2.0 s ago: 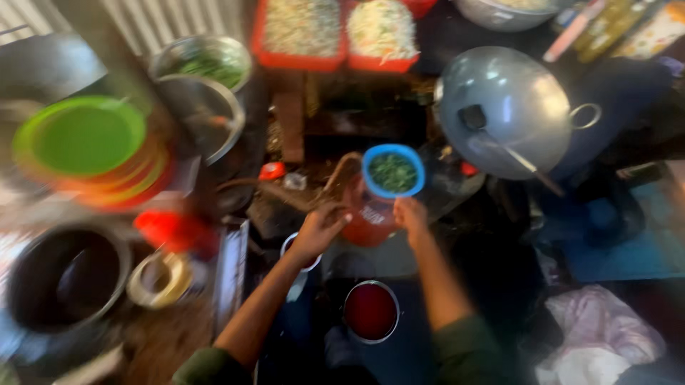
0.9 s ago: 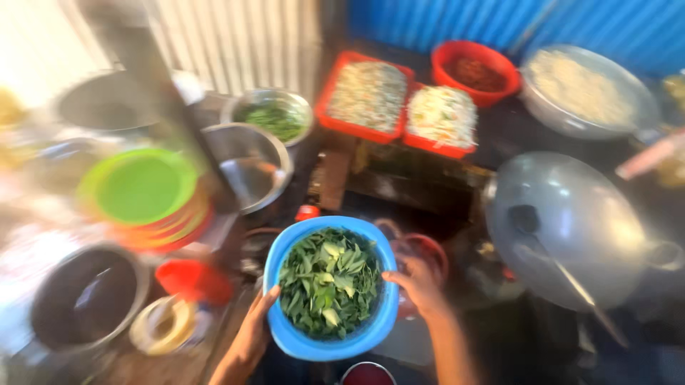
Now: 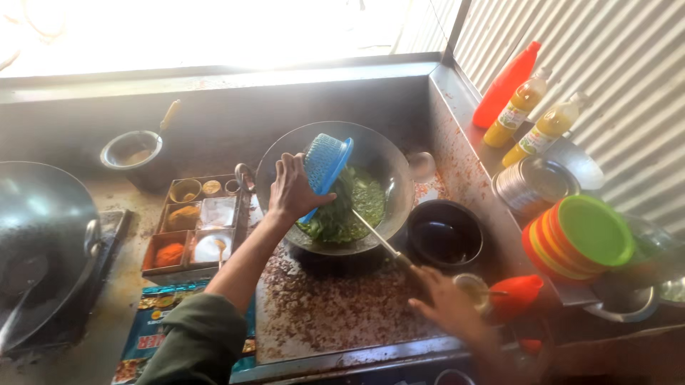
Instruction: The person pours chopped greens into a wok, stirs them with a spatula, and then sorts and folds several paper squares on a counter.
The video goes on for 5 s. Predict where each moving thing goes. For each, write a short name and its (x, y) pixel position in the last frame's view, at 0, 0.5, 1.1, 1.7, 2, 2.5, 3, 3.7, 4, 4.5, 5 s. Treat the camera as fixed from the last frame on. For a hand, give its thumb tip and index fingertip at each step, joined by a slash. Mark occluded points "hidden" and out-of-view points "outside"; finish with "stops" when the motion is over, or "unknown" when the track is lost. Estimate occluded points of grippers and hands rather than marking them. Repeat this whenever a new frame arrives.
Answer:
blue plastic colander: (326, 169) (322, 145) (297, 147) (289, 149) (295, 150) (293, 151) (273, 152) (326, 151) (323, 148) (306, 143) (300, 142)
chopped green leaves: (336, 210) (341, 217) (337, 214) (351, 214) (342, 209) (339, 204) (353, 212) (346, 210) (353, 215) (341, 217) (341, 209)
long metal spatula with wooden handle: (383, 242) (398, 196) (405, 174) (372, 173) (409, 211) (416, 171) (371, 166) (405, 207) (465, 185) (381, 208) (396, 201)
left hand: (334, 198)/(301, 158) (325, 187)/(301, 135) (307, 188)/(271, 139) (299, 189)/(260, 139) (304, 191)/(266, 139) (303, 189)/(263, 140) (287, 189)/(246, 142) (327, 196)/(301, 143) (307, 182)/(326, 155) (313, 191)/(303, 143) (313, 187)/(295, 139)
right hand: (411, 302)/(415, 263) (439, 220)/(420, 203) (442, 179)/(442, 172) (409, 185)/(413, 175) (470, 229)/(451, 205) (458, 155)/(462, 149) (417, 171)/(422, 163) (440, 223)/(429, 209) (514, 174)/(525, 176) (427, 233)/(427, 216) (432, 219)/(430, 206)

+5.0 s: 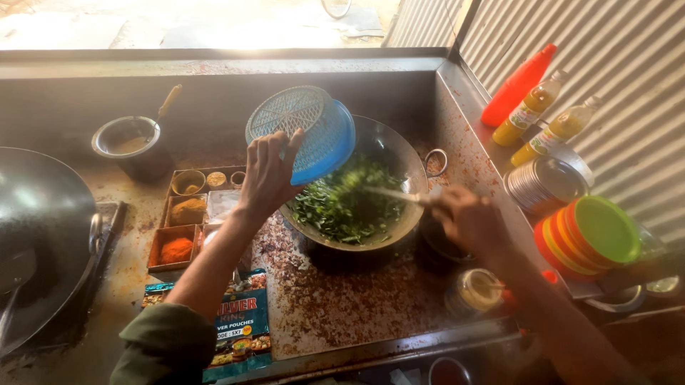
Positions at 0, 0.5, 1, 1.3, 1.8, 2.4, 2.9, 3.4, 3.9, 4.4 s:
blue plastic colander: (302, 135) (288, 137) (292, 139) (302, 140) (296, 145) (299, 146) (295, 146) (289, 146) (291, 143) (222, 162)
long metal spatula with wooden handle: (400, 196) (413, 162) (410, 210) (423, 214) (451, 178) (419, 204) (392, 168) (379, 154) (445, 207) (443, 167)
left hand: (314, 181)/(298, 131) (299, 185)/(280, 131) (302, 188)/(287, 132) (308, 189)/(294, 132) (304, 195)/(289, 136) (307, 197)/(292, 136) (304, 194)/(290, 134) (300, 197)/(280, 136) (300, 190)/(272, 135) (187, 188)/(191, 186)
right hand: (437, 214)/(435, 201) (455, 153)/(462, 154) (478, 225)/(466, 208) (470, 235)/(451, 218) (492, 161)/(500, 170) (488, 225)/(483, 204) (437, 180)/(432, 171) (407, 163)/(422, 160) (502, 221)/(478, 203) (495, 147)/(499, 144)

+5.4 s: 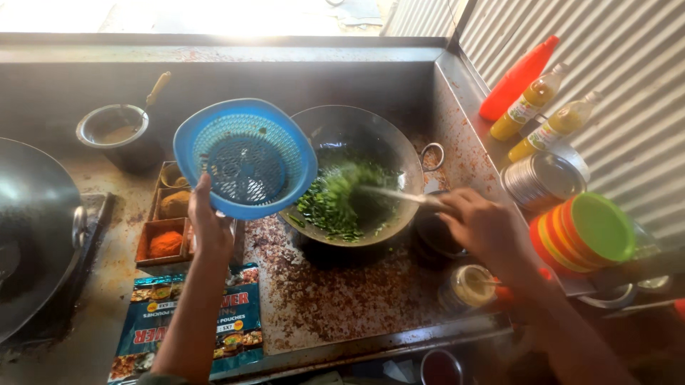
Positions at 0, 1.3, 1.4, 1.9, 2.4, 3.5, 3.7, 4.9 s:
blue plastic colander: (245, 158) (256, 164) (262, 163) (260, 167) (264, 166) (227, 172) (229, 172) (237, 184)
chopped green leaves: (337, 199) (358, 199) (354, 200) (358, 199) (356, 202) (353, 201) (348, 200) (348, 192)
long metal spatula with wooden handle: (405, 196) (476, 209) (422, 197) (433, 178) (441, 205) (364, 182) (392, 210) (414, 162)
left hand: (203, 179)/(207, 178) (211, 182)/(218, 179) (218, 180)/(224, 177) (217, 184)/(222, 182) (222, 183)/(224, 180) (184, 195)/(188, 192) (189, 196)/(191, 195) (193, 201)/(198, 198)
right hand: (445, 219)/(447, 203) (531, 231)/(524, 213) (458, 215)/(451, 194) (470, 165)/(477, 172) (503, 243)/(498, 210) (410, 202)/(412, 192) (457, 236)/(452, 221) (456, 150)/(452, 145)

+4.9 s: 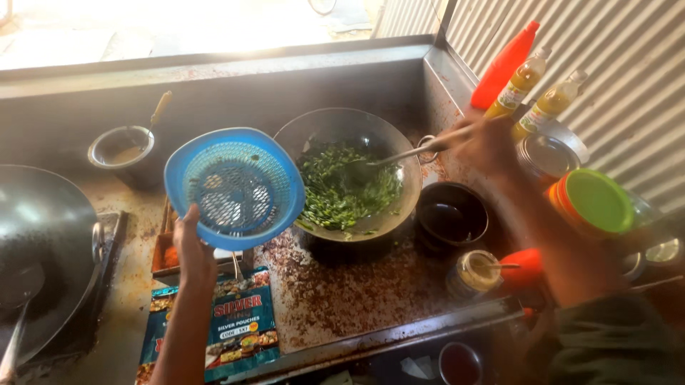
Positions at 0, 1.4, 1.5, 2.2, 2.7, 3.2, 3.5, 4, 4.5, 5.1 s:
blue plastic colander: (234, 188) (267, 213) (284, 218) outside outside outside outside outside outside hidden
chopped green leaves: (346, 188) (365, 193) stops
long metal spatula with wooden handle: (409, 154) (389, 227) (386, 233) (428, 229) stops
left hand: (192, 208)/(198, 205) (223, 237)/(229, 227) (234, 240)/(245, 227) outside outside outside outside outside outside outside
right hand: (449, 139)/(444, 134) (426, 273)/(424, 258) (425, 277)/(427, 263) outside outside outside outside outside outside outside

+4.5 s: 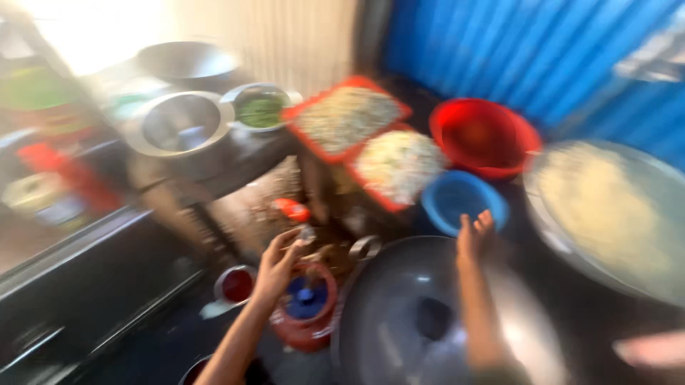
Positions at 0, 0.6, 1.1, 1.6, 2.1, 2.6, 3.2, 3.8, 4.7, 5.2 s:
left hand: (297, 244)/(298, 230) outside outside outside outside outside unknown
right hand: (464, 213)/(485, 209) outside outside outside outside outside outside outside unknown

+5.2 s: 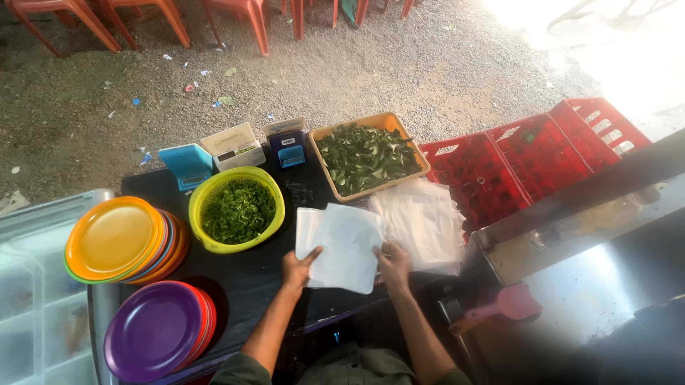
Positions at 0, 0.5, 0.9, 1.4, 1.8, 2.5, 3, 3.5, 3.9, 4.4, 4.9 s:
white paper square: (318, 246) (339, 259) stops
white paper square: hidden hidden hidden (359, 245) (298, 235) (318, 230) (318, 230) (318, 230) (318, 230) (318, 230) hidden
white paper square: (349, 248) (369, 213) (373, 228) (371, 243) (398, 243) (385, 243) (382, 241) (355, 229) (352, 242) (283, 251) (316, 244)
left hand: (321, 251)/(310, 255) (327, 242)/(342, 236) (350, 237)/(353, 250) (339, 233)/(342, 238) (275, 238)/(252, 220) (348, 243)/(345, 249) (349, 236)/(350, 241) (335, 230)/(336, 231) (327, 240)/(322, 231) (259, 269)/(245, 277) (287, 262)/(288, 244)
right hand: (376, 249)/(379, 243) (395, 234)/(395, 229) (357, 257)/(366, 238) (378, 243)/(378, 240) (416, 238)/(414, 244) (419, 244)/(415, 239) (419, 250)/(416, 250) (437, 231)/(435, 222) (412, 237)/(440, 221) (415, 253)/(440, 235) (348, 244)/(344, 249)

